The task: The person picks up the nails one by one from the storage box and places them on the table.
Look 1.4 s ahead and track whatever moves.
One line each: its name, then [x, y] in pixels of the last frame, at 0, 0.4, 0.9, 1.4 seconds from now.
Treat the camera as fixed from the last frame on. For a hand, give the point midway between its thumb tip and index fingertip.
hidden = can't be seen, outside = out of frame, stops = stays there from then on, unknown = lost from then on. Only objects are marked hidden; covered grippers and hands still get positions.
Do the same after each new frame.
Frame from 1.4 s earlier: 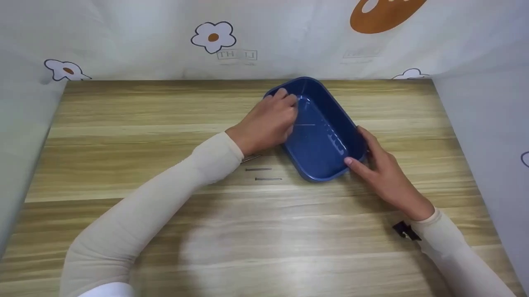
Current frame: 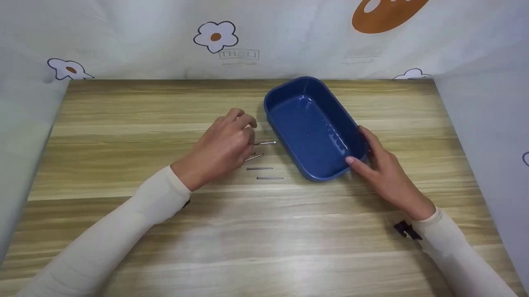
thin metal nail: [264, 144] [253, 162] [250, 166] [249, 167]
left hand: [245, 144] [239, 159] [235, 162] [233, 165]

